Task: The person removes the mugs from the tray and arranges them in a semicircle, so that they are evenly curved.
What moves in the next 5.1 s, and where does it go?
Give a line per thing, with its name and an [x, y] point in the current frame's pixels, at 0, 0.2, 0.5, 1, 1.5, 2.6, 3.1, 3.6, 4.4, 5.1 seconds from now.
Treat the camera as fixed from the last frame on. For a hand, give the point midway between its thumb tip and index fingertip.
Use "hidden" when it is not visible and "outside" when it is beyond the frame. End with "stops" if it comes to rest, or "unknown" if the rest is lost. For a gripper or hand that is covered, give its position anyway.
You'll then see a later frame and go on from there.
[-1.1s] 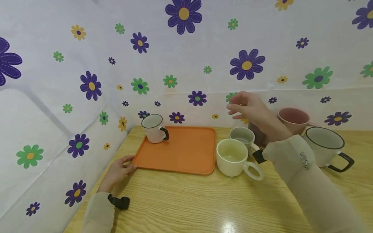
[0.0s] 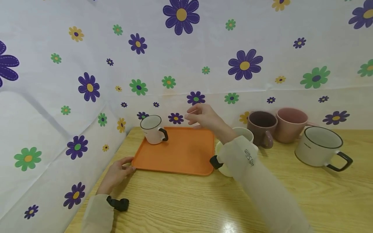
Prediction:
white mug with black rim and handle: [153, 129] [153, 129] [153, 129] [153, 129] [153, 129] [158, 133] [161, 130] [165, 114] [187, 110] [212, 112]
right hand: [188, 114] [183, 117] [177, 121] [170, 126] [166, 129] [166, 135] [171, 130] [177, 115] [202, 111] [228, 114]

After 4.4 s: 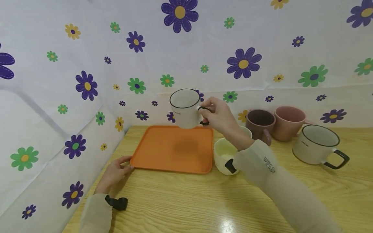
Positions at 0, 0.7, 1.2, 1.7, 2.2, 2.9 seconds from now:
white mug with black rim and handle: [186, 109] [211, 111] [231, 114] [257, 117] [276, 121] [301, 136]
right hand: [201, 110] [227, 113] [249, 116] [275, 122] [297, 127] [325, 139]

